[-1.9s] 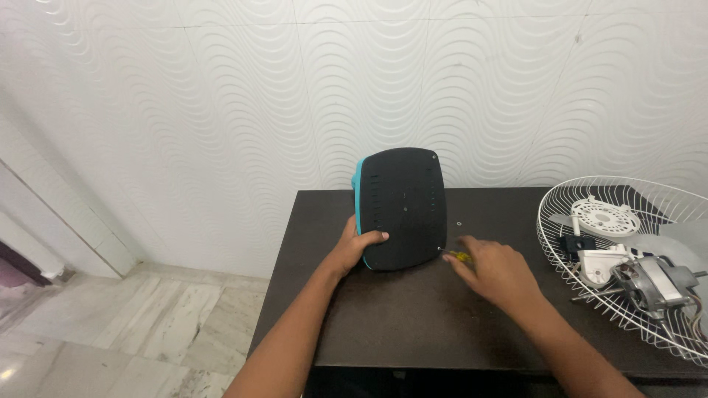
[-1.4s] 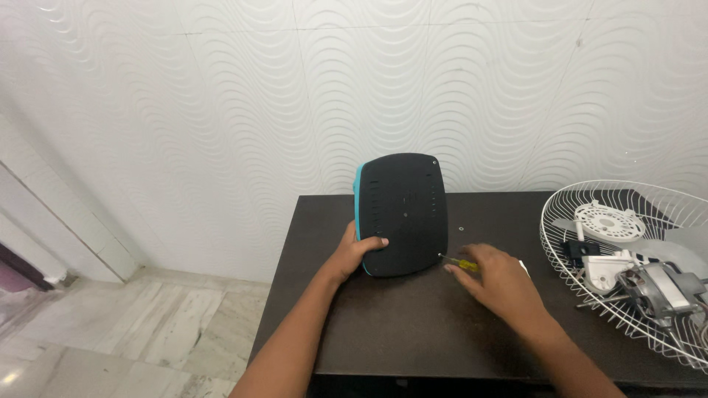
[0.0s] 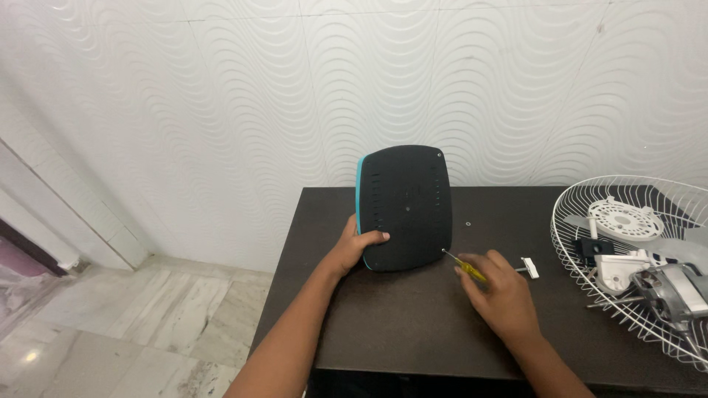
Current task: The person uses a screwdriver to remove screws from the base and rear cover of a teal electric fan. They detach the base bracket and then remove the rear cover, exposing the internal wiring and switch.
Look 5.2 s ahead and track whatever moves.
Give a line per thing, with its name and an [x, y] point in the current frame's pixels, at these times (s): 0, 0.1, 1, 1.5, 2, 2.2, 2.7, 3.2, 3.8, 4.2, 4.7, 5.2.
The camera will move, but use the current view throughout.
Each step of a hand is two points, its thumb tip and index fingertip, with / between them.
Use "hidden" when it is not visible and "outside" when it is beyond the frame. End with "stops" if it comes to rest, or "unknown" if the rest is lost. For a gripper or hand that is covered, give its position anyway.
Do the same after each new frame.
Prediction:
teal fan base with neck: [358, 201] [359, 201] [360, 202] [361, 202] [361, 202] [361, 200] [360, 202] [361, 202] [360, 202] [363, 201] [375, 209] [377, 208]
black base cover plate: [406, 208] [406, 209] [408, 209] [409, 208] [408, 208] [409, 207] [408, 210] [409, 211] [409, 211] [411, 210] [424, 221] [427, 219]
small silver screw: [439, 155] [440, 156] [440, 157] [443, 155] [441, 156] [442, 154] [441, 156] [441, 157] [441, 157] [444, 157] [465, 169] [468, 167]
left hand: [384, 238]/[376, 213] [385, 238]/[377, 214] [385, 239]/[382, 215] [386, 237]/[376, 213] [386, 238]/[381, 214] [386, 238]/[373, 212] [385, 239]/[379, 216] [387, 239]/[377, 215] [385, 240]/[386, 218] [388, 239]/[382, 214] [398, 250]/[398, 221] [400, 248]/[392, 216]
right hand: [460, 274]/[463, 261] [462, 272]/[470, 260] [463, 267]/[465, 261] [465, 272]/[467, 264] [464, 275]/[467, 264] [464, 270]/[470, 260] [467, 270]/[470, 266] [468, 269]/[468, 262] [465, 275]/[467, 269] stops

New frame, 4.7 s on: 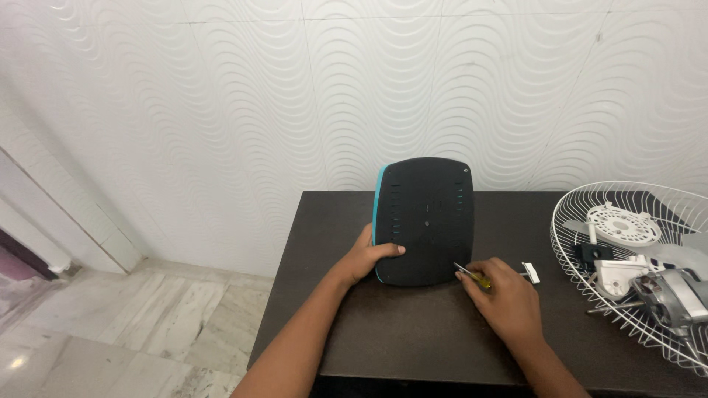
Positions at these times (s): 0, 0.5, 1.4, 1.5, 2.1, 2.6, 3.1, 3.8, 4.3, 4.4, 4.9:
teal fan base with neck: [376, 210] [378, 209] [379, 208] [379, 207] [378, 208] [378, 207] [377, 207] [404, 194] [390, 176] [397, 171] [391, 169]
black base cover plate: [425, 222] [428, 221] [429, 221] [429, 222] [429, 221] [429, 221] [428, 221] [433, 233] [428, 219] [416, 216] [408, 212]
yellow-handled screwdriver: [476, 276] [474, 276] [471, 282] [477, 282] [504, 273] [526, 243] [522, 247] [486, 246] [472, 257] [467, 258] [486, 260]
small silver screw: [466, 170] [469, 168] [470, 169] [470, 169] [471, 169] [471, 168] [469, 168] hidden hidden hidden [455, 239]
left hand: [399, 251]/[398, 222] [401, 249]/[392, 217] [401, 250]/[397, 219] [401, 250]/[398, 221] [402, 250]/[391, 219] [403, 250]/[391, 218] [402, 250]/[391, 219] [359, 205]/[386, 198] [390, 236]/[384, 200] [387, 231]/[372, 194] [389, 228]/[371, 196]
right hand: [460, 278]/[471, 275] [462, 277]/[472, 271] [467, 281]/[475, 273] [469, 280]/[475, 267] [492, 271]/[495, 262] [546, 254]/[538, 243] [542, 248]/[526, 235] [462, 242]/[489, 215] [453, 257]/[480, 237] [450, 262]/[474, 236] [479, 261]/[476, 253]

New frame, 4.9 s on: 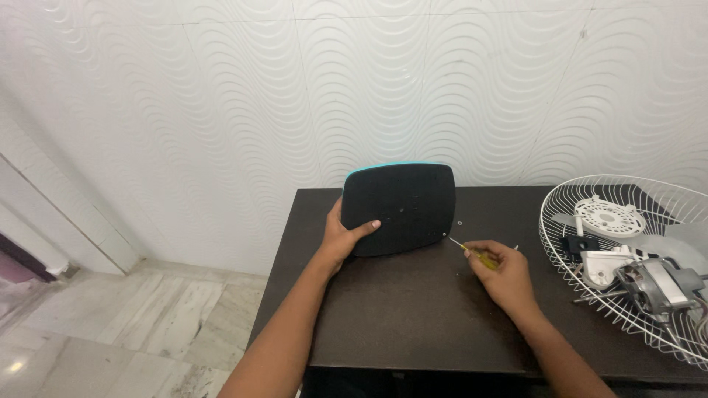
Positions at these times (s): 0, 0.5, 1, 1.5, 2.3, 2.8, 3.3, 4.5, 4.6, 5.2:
left hand: [380, 225]/[363, 194] [384, 223]/[372, 201] [387, 228]/[378, 212] [380, 233]/[374, 215] stops
right hand: [469, 255]/[466, 247] [468, 252]/[466, 244] [471, 252]/[469, 242] [462, 259]/[470, 257] [465, 269]/[465, 257] stops

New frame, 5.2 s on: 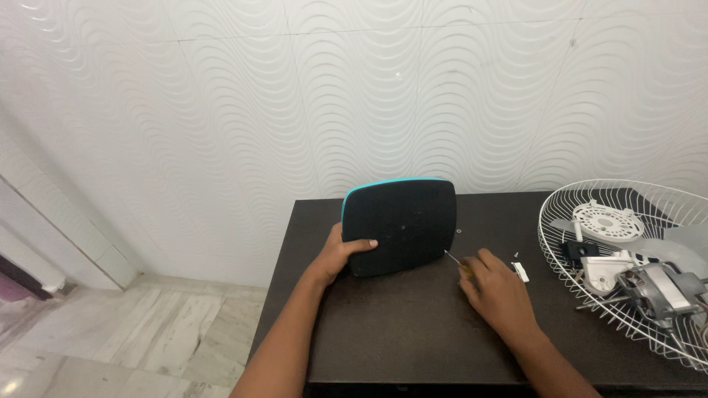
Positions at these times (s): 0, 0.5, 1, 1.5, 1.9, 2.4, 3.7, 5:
teal fan base with neck: [385, 181] [386, 180] [387, 182] [391, 181] [401, 188] [402, 187] [402, 187] [402, 233]
black base cover plate: [400, 227] [402, 227] [403, 229] [406, 229] [414, 236] [414, 236] [415, 235] [428, 244]
yellow-handled screwdriver: [465, 266] [466, 269] [467, 270] [471, 263] [468, 273] [479, 274] [516, 239] [467, 255]
small silver screw: [446, 251] [446, 253] [448, 253] [451, 254] hidden hidden [518, 249] [518, 249]
left hand: [374, 246]/[370, 224] [375, 246]/[370, 225] [375, 246]/[371, 224] [377, 247]/[373, 224] [382, 252]/[383, 226] [382, 253]/[383, 228] [383, 253]/[383, 229] [387, 237]/[397, 215]
right hand: [462, 275]/[466, 265] [457, 271]/[466, 266] [466, 275]/[467, 263] [470, 269]/[475, 269] [455, 274]/[468, 270] [467, 272]/[470, 260] [519, 249]/[524, 242] [441, 252]/[447, 236]

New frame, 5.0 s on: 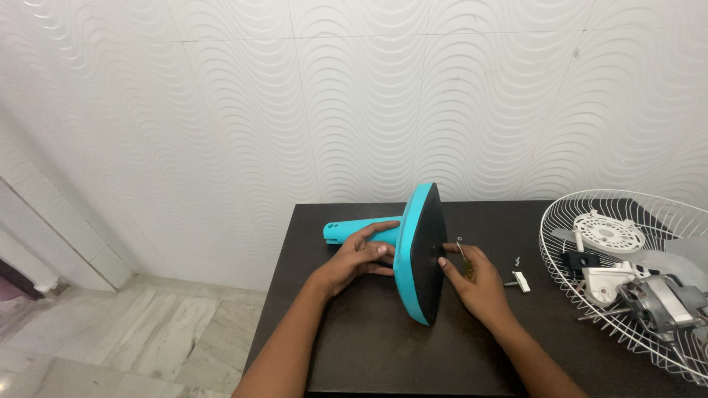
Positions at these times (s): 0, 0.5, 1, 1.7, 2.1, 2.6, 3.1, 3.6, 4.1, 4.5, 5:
teal fan base with neck: [403, 241] [384, 229] [358, 210] [353, 216] [385, 236] [385, 242] [380, 235] [325, 211] [358, 233] [383, 243] [412, 222]
black base cover plate: [428, 252] [417, 246] [385, 249] [395, 191] [406, 208] [420, 230] [434, 253] stops
yellow-handled screwdriver: [467, 264] [443, 271] [423, 310] [456, 274] [466, 261] [456, 281] [470, 269] [477, 265] [472, 263] [460, 273] [479, 265]
left hand: [389, 244]/[398, 223] [389, 238]/[394, 221] [362, 233]/[377, 208] [353, 233]/[330, 190] [384, 266]/[377, 218] [392, 249]/[377, 216] [370, 235]/[362, 207] [280, 207]/[306, 195] [320, 209]/[344, 203] [356, 223]/[377, 228] [404, 259]/[385, 220]
right hand: [441, 260]/[447, 245] [414, 302]/[443, 228] [406, 294]/[395, 265] [438, 268]/[441, 258] [450, 255]/[437, 236] [424, 279]/[419, 264] [447, 271]/[452, 261] [459, 264]/[462, 260] [445, 258]/[457, 236] [439, 270]/[436, 270] [462, 257]/[466, 252]

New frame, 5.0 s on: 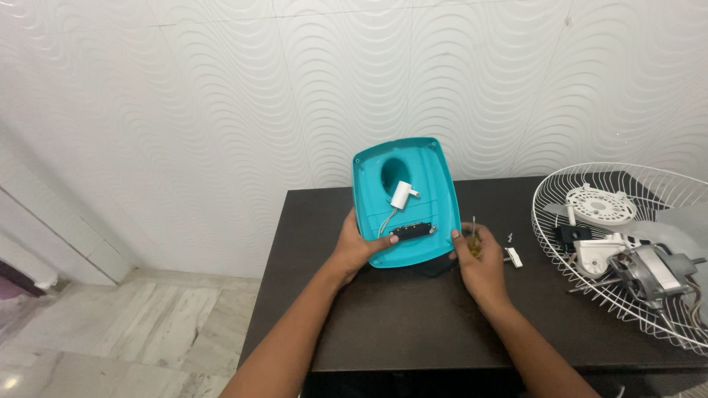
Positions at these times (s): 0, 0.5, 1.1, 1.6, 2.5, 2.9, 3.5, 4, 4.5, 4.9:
yellow-handled screwdriver: [473, 242] [420, 236] [440, 255] [430, 254] [415, 242] [421, 249] stops
left hand: [398, 240]/[378, 202] [395, 232]/[371, 201] [392, 238]/[380, 204] [394, 240]/[386, 209] [396, 243]/[389, 214] [391, 239]/[384, 210] stops
right hand: [456, 235]/[460, 230] [430, 260]/[423, 231] [429, 257]/[429, 247] [422, 259]/[420, 246] [434, 247]/[421, 240] [412, 254]/[420, 249] [407, 252]/[417, 247] [407, 249]/[419, 246] [407, 255]/[408, 245] [408, 256]/[409, 244]

